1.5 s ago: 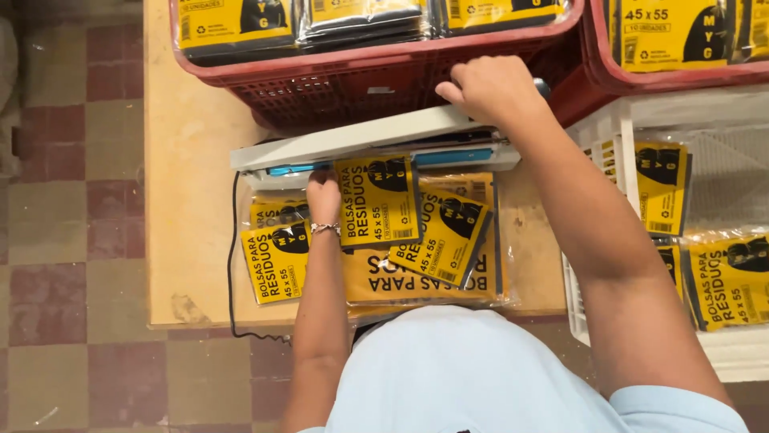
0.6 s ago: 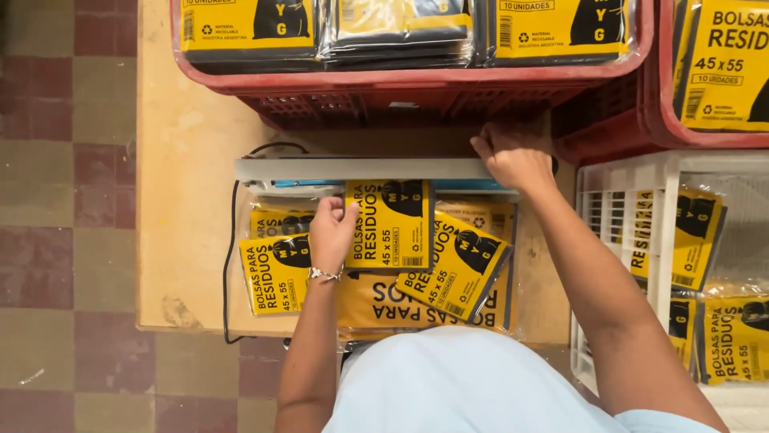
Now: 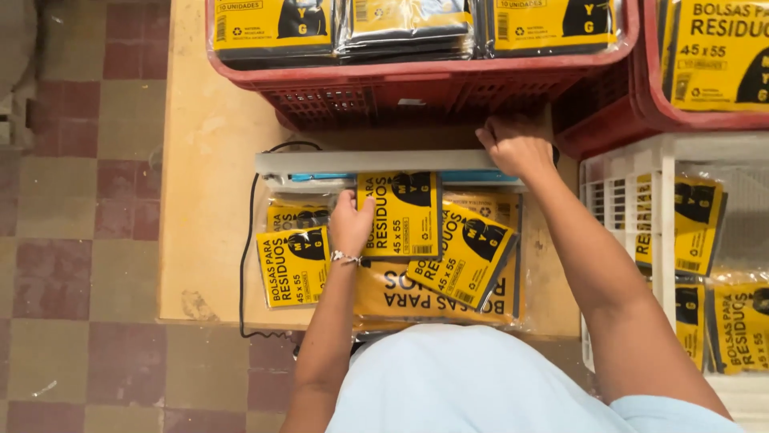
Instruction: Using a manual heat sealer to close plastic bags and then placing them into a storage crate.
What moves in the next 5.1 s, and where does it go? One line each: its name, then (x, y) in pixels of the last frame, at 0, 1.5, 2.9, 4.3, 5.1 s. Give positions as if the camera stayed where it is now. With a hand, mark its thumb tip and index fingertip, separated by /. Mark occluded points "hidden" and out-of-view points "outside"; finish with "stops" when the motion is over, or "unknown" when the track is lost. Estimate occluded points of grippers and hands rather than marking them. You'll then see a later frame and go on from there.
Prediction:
white heat sealer arm with dark handle: (402, 161) (423, 144) (423, 144) (415, 144) (411, 155)
small yellow trash bag pack: (399, 214) (683, 230) (679, 225) stops
small yellow trash bag pack: (466, 256) (459, 255) (405, 275) (406, 208) (406, 211)
left hand: (374, 200)/(357, 197) (428, 231)/(422, 233) (373, 226)/(380, 232) (367, 184)/(366, 192) (288, 255)/(257, 250)
right hand: (478, 129)/(489, 133) (712, 222)/(705, 225) (460, 281)/(463, 274) (446, 117)/(468, 114) (433, 140)/(459, 127)

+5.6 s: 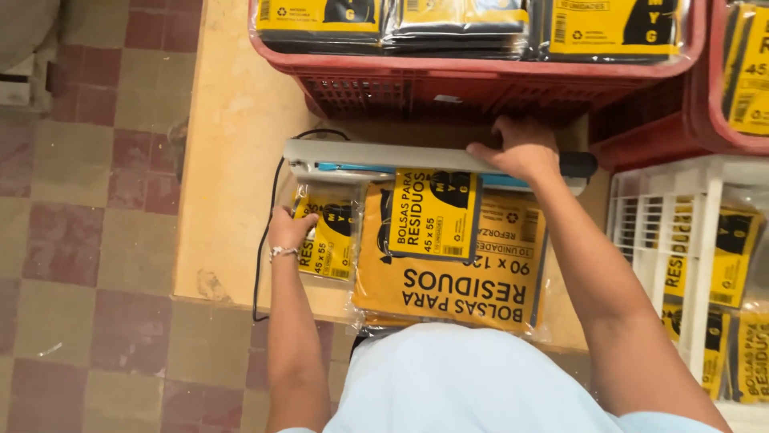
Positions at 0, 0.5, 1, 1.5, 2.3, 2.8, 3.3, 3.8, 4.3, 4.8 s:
white heat sealer arm with dark handle: (439, 158) (435, 158) (457, 145) (457, 145) (457, 145) (457, 145) (457, 145) (440, 154) (435, 158) (435, 161)
small yellow trash bag pack: (433, 214) (433, 214) (426, 205) (693, 265) outside stops
small yellow trash bag pack: (324, 238) (302, 259) (382, 290) (434, 270) (428, 253) (437, 244) (436, 219) (427, 209) stops
left hand: (324, 220)/(295, 215) (284, 253)/(264, 249) (363, 277)/(356, 264) (418, 249)/(411, 237) (403, 228)/(395, 232) (402, 203)/(411, 208) (401, 174)/(398, 176) (384, 172)/(382, 171) (397, 187)/(383, 184) (415, 199)/(394, 195)
right hand: (467, 148)/(496, 137) (480, 140)/(499, 134) (437, 208)/(474, 207) outside outside (480, 203)/(481, 197) (470, 183)/(481, 189) (474, 139)/(495, 138) (463, 152)/(485, 139) (462, 153)/(485, 140)

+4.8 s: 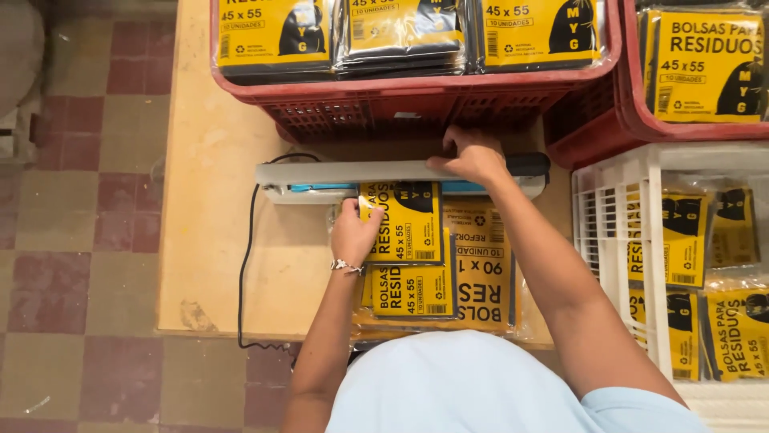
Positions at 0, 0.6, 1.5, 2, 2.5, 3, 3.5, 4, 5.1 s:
white heat sealer arm with dark handle: (400, 172) (415, 169) (450, 153) (450, 153) (417, 166) (399, 176) (403, 172) (407, 176) (444, 155)
small yellow trash bag pack: (401, 221) (403, 223) outside (737, 230) stops
small yellow trash bag pack: (412, 286) (412, 286) (395, 268) (400, 234) (404, 222) (402, 230) (403, 225) (405, 225) (538, 272)
left hand: (385, 210)/(367, 208) (386, 225)/(368, 207) (374, 241)/(359, 244) (368, 202)/(362, 202) (361, 194)/(364, 196) (369, 202)/(363, 206) (384, 213)/(374, 212) (384, 223)/(374, 212) (484, 250)/(481, 246)
right hand: (425, 163)/(447, 149) (450, 168)/(460, 163) outside (761, 131)/(760, 143) (478, 133)/(508, 150) (474, 145)/(484, 147) (473, 144)/(485, 147) (482, 144)/(489, 142) (585, 271)/(591, 274)

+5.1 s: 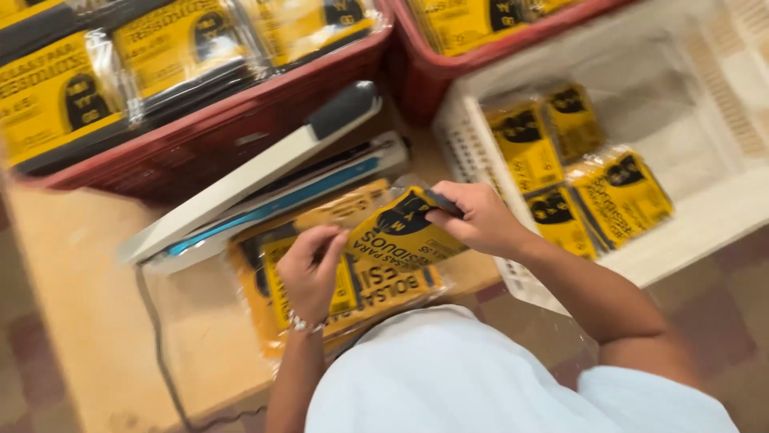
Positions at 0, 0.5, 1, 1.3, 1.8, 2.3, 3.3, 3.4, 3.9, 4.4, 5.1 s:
white heat sealer arm with dark handle: (255, 172) (255, 172) (255, 172) (268, 171) (269, 190) (268, 188) (268, 185) (261, 177) stops
small yellow trash bag pack: (402, 229) (611, 87) (591, 110) (580, 123) stops
small yellow trash bag pack: (327, 283) (308, 272) (307, 247) (307, 236) (313, 238) (306, 238) (300, 240) (296, 240) (360, 242) (421, 229) (584, 95)
left hand: (343, 232)/(337, 229) (266, 255)/(248, 257) (255, 226)/(260, 230) (252, 224)/(258, 223) (254, 225)/(258, 229) (263, 237)/(264, 238) (279, 246)/(267, 236) (275, 255)/(263, 242) (297, 238)/(301, 234) (368, 227)/(352, 240) (375, 242)/(361, 229)
right hand: (427, 211)/(433, 211) (648, 78)/(648, 73) (433, 53)/(440, 54) (300, 120)/(336, 117) (315, 135)/(340, 132) (312, 130)/(333, 127) (312, 136)/(324, 130) (309, 154)/(321, 144) (371, 225)/(366, 223) (448, 207)/(443, 209) (637, 81)/(633, 76)

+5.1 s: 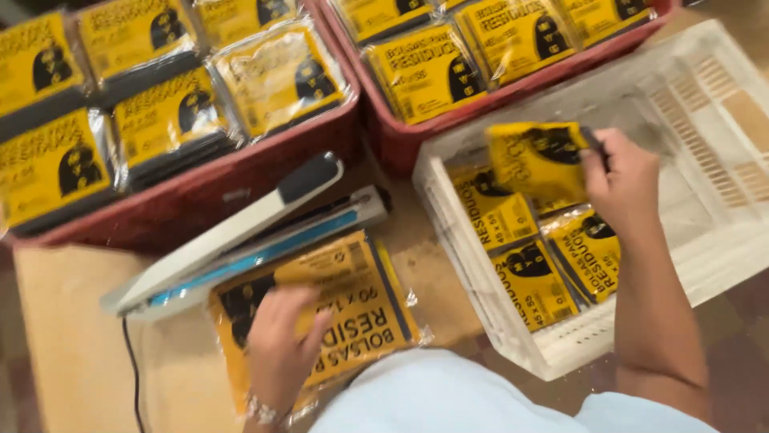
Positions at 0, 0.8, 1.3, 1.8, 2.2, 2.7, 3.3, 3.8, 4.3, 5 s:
small yellow trash bag pack: (541, 162) (417, 251) (577, 170) (555, 185) stops
stack of yellow trash bag packs: hidden hidden (141, 45) (141, 45) (141, 45) (128, 46) (91, 4) (169, 373) (193, 381) (187, 386)
left hand: (330, 309)/(318, 296) (369, 227)/(369, 230) (246, 265)/(246, 273) (52, 197)/(40, 200) (117, 155)/(100, 141) (45, 242)/(44, 241) (30, 259)/(62, 229) (71, 420)/(149, 363) (179, 404)/(156, 401) (153, 402)/(142, 398)
right hand: (588, 152)/(584, 147) (455, 200)/(457, 214) (615, 145)/(616, 145) (465, 102)/(472, 103) (138, 48)/(197, 30) (108, 48)/(161, 44) (101, 14)/(125, 5) (171, 393)/(173, 336) (198, 361)/(172, 333) (204, 369)/(205, 342)

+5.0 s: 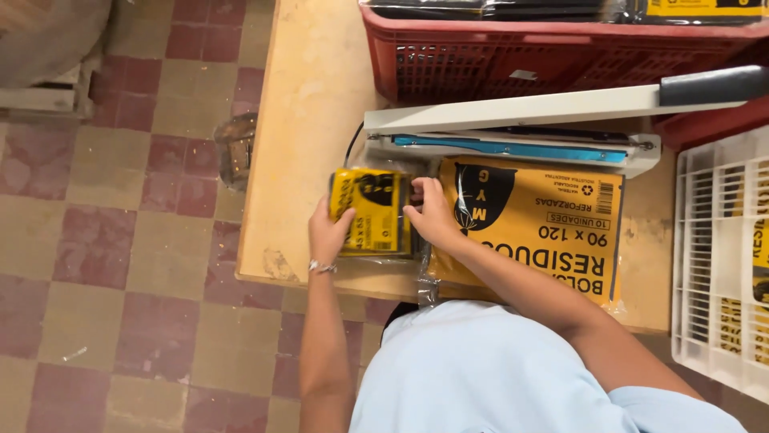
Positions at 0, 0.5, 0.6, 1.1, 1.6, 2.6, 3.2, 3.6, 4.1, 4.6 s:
white heat sealer arm with dark handle: (565, 105) (565, 105) (565, 105) (565, 105) (565, 105) (542, 110) (510, 128) (522, 119) stops
small yellow trash bag pack: (367, 210) (388, 203) (419, 202) (558, 197) (562, 189) stops
small yellow trash bag pack: hidden (344, 212) (374, 223) (474, 189) (464, 180) stops
left hand: (358, 211)/(346, 202) (339, 225)/(320, 216) (362, 224)/(343, 202) (441, 163)/(439, 185) (426, 150)/(427, 152) (424, 142)/(428, 155) (424, 155)/(425, 172) (419, 162)/(410, 168) (372, 184)/(348, 184) (456, 165)/(427, 163)
right hand: (404, 208)/(413, 185) (408, 208)/(402, 200) (454, 211)/(446, 199) (603, 175)/(609, 163) (531, 207)/(548, 164) (610, 78)/(629, 87) (595, 93)/(607, 102) (588, 90)/(608, 97) (587, 95)/(608, 100) (596, 95)/(607, 107)

